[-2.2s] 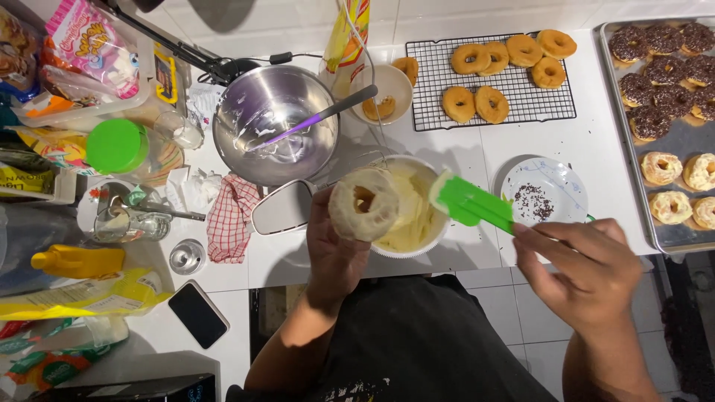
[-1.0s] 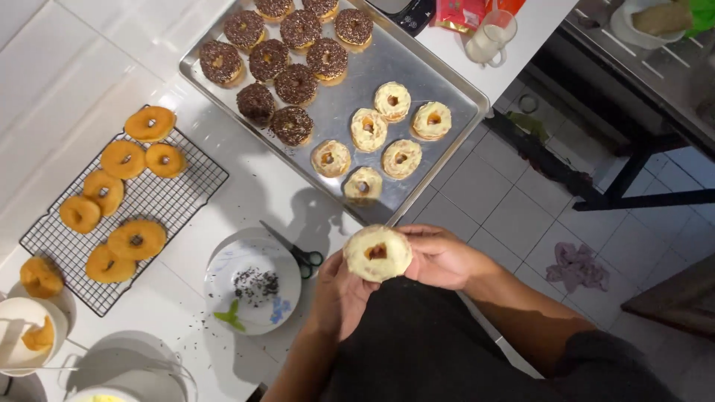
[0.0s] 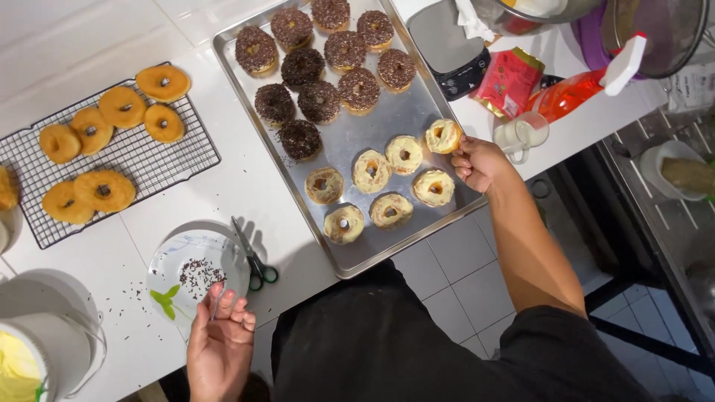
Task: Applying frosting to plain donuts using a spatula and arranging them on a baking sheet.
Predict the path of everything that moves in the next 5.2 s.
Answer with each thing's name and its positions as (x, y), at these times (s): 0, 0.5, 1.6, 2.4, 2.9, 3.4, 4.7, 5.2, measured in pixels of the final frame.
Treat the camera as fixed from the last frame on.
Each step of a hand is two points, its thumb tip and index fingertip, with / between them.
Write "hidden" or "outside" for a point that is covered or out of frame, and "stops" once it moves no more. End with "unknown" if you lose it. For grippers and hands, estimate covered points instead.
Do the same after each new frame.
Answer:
large golden ring donut: (122, 107) (122, 107) (122, 107) (122, 107) (122, 107) (122, 107) (117, 103) (17, 168)
small plain donut: (164, 123) (164, 123) (168, 120) (158, 156) (174, 148) stops
plain golden donut: (104, 191) (104, 191) (104, 191) (104, 191) (105, 186) (128, 165) stops
left hand: (199, 304)/(217, 286) (164, 339)/(178, 321) (74, 399)/(71, 379) (58, 388)/(65, 365) outside/(48, 383) (9, 401)/(26, 379) unknown
right hand: (460, 141)/(462, 141) (465, 144)/(464, 145) (166, 143)/(154, 118) (122, 154)/(113, 151) (108, 220)/(85, 187) (33, 232)/(30, 198) (135, 123)/(131, 108) (40, 137)/(25, 160)

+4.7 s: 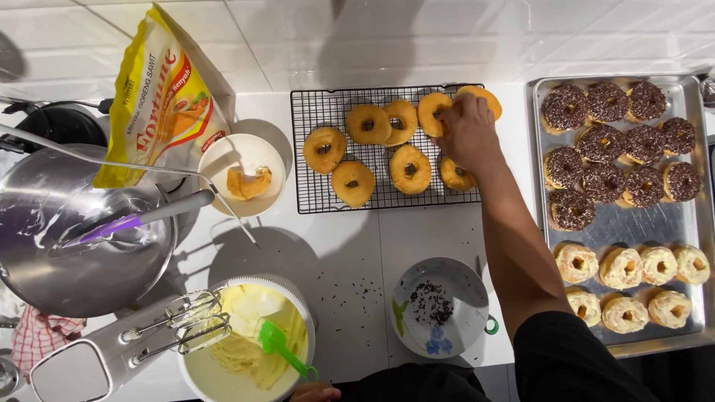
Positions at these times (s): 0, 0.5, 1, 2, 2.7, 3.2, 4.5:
green spatula: (284, 349) (284, 349) (284, 349) (283, 351) (261, 311) (294, 359) outside
large golden ring donut: (437, 114) (480, 196) outside outside outside outside outside
right hand: (437, 137)/(442, 121) (518, 177)/(488, 191) (485, 368)/(443, 384) outside/(265, 387) (245, 373)/(247, 369) (278, 396)/outside outside

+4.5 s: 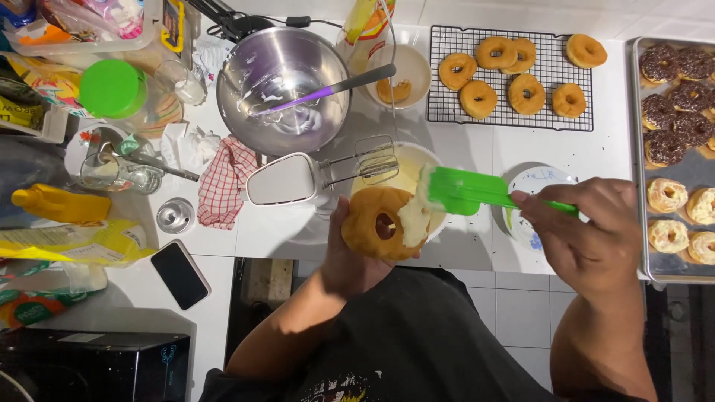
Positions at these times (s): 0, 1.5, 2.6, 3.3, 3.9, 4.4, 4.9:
green spatula: (486, 193) (458, 212) (454, 242) (479, 205) (490, 248) (498, 222) (444, 199)
large golden ring donut: (384, 223) (332, 209) (379, 207) (390, 210) (381, 206) (375, 202) (297, 200)
left hand: (342, 197)/(410, 202) (334, 248)/(316, 178) (367, 258)/(358, 162) (410, 258)/(355, 174) (379, 272)/(332, 155) (342, 244)/(361, 163) (278, 250)/(290, 177)
right hand: (530, 204)/(518, 199) (483, 208)/(468, 202) (488, 263)/(487, 260) (526, 236)/(523, 238) (527, 275)/(535, 270) (545, 251)/(544, 246) (462, 205)/(469, 210)

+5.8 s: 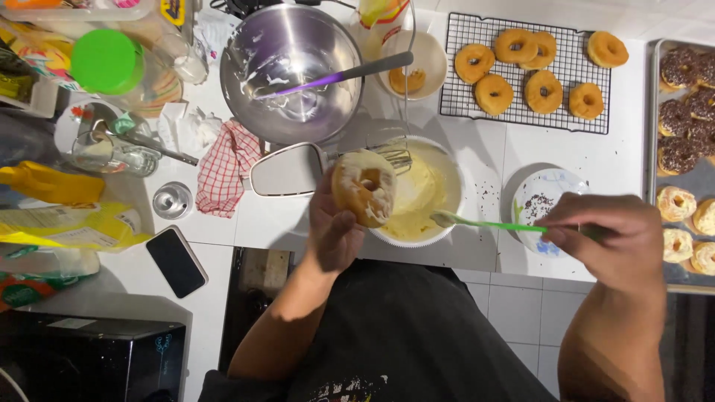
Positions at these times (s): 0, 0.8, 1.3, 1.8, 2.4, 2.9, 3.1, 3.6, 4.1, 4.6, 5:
green spatula: (494, 224) (500, 232) (499, 244) (497, 251) (488, 257) (505, 241) (503, 247) (506, 237) (541, 226) (539, 251) (503, 270)
large golden ring donut: (364, 188) (426, 250) (416, 234) (419, 225) (410, 207) (406, 213) (407, 220) (412, 228) (437, 257) (436, 241) (436, 225)
left hand: (353, 216)/(352, 158) (389, 238)/(442, 231) (393, 256)/(418, 187) (386, 231)/(419, 186) (360, 214)/(404, 170) (358, 226)/(394, 169) (354, 231)/(393, 174) (355, 231)/(413, 195) (409, 279)/(438, 206) (429, 277)/(422, 187) (421, 261)/(427, 184)
right hand: (544, 230)/(540, 225) (554, 258)/(551, 246) (558, 279)/(549, 260) (547, 287)/(550, 272) (530, 279)/(535, 275) (531, 272)/(532, 267) (533, 281)/(530, 280) (539, 263)/(537, 262) (606, 259)/(613, 245) (623, 294)/(618, 282) (552, 292)/(555, 291)

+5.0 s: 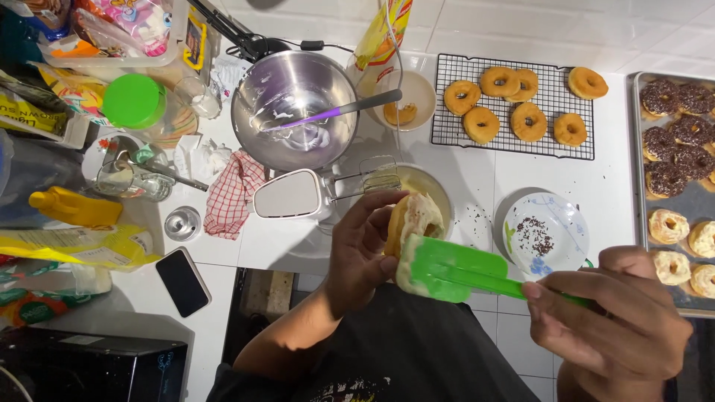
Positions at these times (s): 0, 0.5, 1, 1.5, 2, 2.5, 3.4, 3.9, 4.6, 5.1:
green spatula: (480, 277) (496, 224) (486, 237) (489, 244) (472, 240) (482, 241) (521, 214) (477, 263) (468, 249) (479, 248)
large golden ring donut: (413, 232) (408, 240) (404, 251) (401, 271) (418, 300) (431, 284) (409, 240) (389, 229) (391, 225) (402, 259)
left hand: (398, 262)/(407, 197) (375, 259)/(397, 196) (368, 265)/(394, 204) (380, 232)/(432, 244) (408, 254)/(441, 274) (435, 262)/(465, 257) (367, 233)/(403, 199) (347, 245)/(369, 192) (348, 233)/(385, 202) (360, 233)/(406, 226)
right hand: (525, 296)/(528, 296) (551, 266)/(552, 264) (531, 266)/(529, 268) (551, 255)/(556, 249) (537, 233)/(540, 240) (556, 241)/(546, 243) (576, 252)/(581, 243) (518, 298)/(522, 289) (503, 279)/(505, 274) (537, 273)/(533, 272)

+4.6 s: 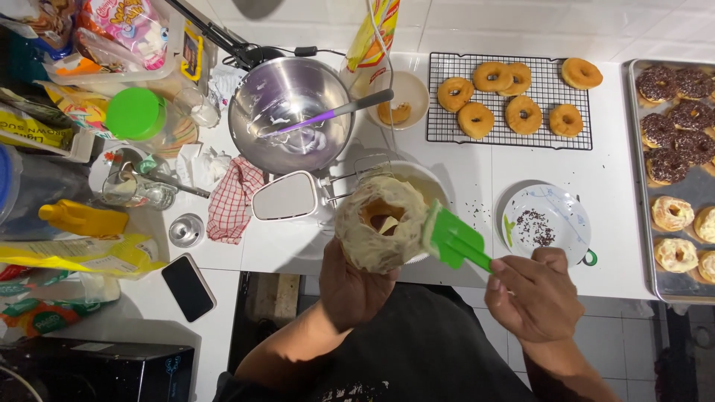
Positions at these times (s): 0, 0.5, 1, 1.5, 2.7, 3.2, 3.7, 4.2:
green spatula: (464, 245) (473, 243) (471, 255) (479, 254) (405, 215) stops
large golden ring donut: (382, 222) (393, 256) (402, 289) (413, 297) (450, 262) (628, 283) outside outside
left hand: (339, 232)/(375, 200) (351, 232)/(397, 223) (390, 246)/(435, 255) (413, 280)/(425, 277) (464, 247)/(487, 242) (669, 262)/(665, 263) outside outside
right hand: (495, 271)/(496, 267) (525, 263)/(522, 263) (534, 254)/(533, 252) (545, 246)/(546, 241) (520, 273)/(502, 270) outside outside outside

